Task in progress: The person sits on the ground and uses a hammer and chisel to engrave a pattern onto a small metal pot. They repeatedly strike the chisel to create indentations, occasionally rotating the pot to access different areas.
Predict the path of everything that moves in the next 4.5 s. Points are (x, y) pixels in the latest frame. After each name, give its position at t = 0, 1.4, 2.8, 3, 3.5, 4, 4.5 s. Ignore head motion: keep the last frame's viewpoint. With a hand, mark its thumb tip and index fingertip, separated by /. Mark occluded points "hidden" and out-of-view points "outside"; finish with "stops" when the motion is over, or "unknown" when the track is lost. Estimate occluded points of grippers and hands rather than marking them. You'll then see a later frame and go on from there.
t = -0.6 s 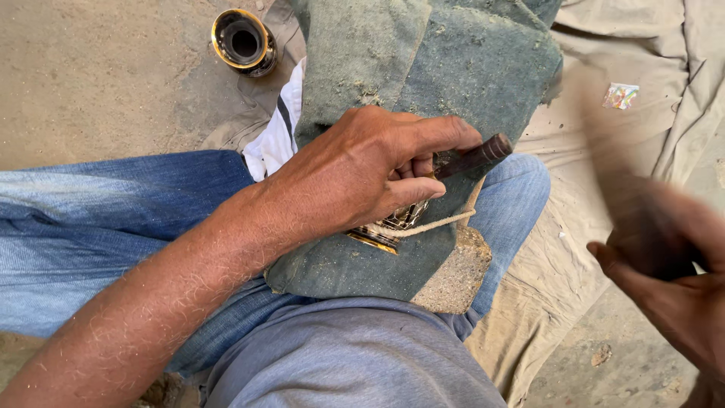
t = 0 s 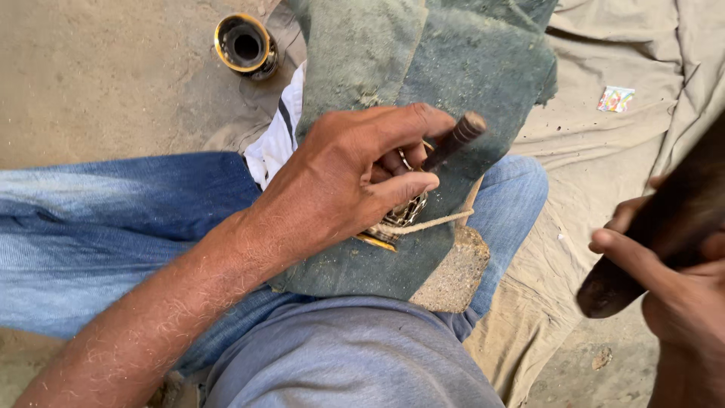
dark wooden mallet stick: (668, 221) (624, 168) (610, 179) (684, 243) (591, 142) (572, 128) (568, 145)
dark metal chisel: (449, 144) (446, 177) (452, 176) (459, 164) (445, 151) stops
left hand: (433, 188)/(452, 126) (431, 219)/(445, 169) (429, 211)/(458, 155) (433, 204)/(461, 142) (428, 194)/(447, 130) (429, 192)/(445, 130) (430, 192)/(447, 137)
right hand: (604, 237)/(649, 196) (598, 258)/(616, 225) (609, 242)/(629, 200) (626, 232)/(667, 195) (607, 220)/(621, 179) (597, 202)/(607, 167) (592, 197)/(603, 153)

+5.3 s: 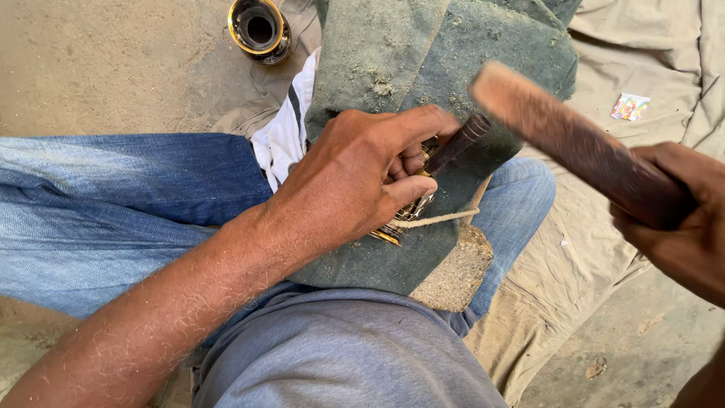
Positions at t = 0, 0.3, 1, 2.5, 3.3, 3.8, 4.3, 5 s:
dark wooden mallet stick: (580, 145) (640, 115) (602, 126) (699, 104) hidden hidden hidden hidden
dark metal chisel: (453, 146) (451, 147) (453, 147) (452, 149) hidden hidden hidden (328, 256)
left hand: (438, 190)/(456, 135) (431, 188)/(453, 129) (435, 190)/(455, 126) (431, 192)/(456, 122) outside unknown
right hand: (604, 200)/(619, 176) (613, 208)/(632, 182) (629, 210)/(646, 190) (646, 219)/(676, 198) (485, 306)/(505, 276) unknown

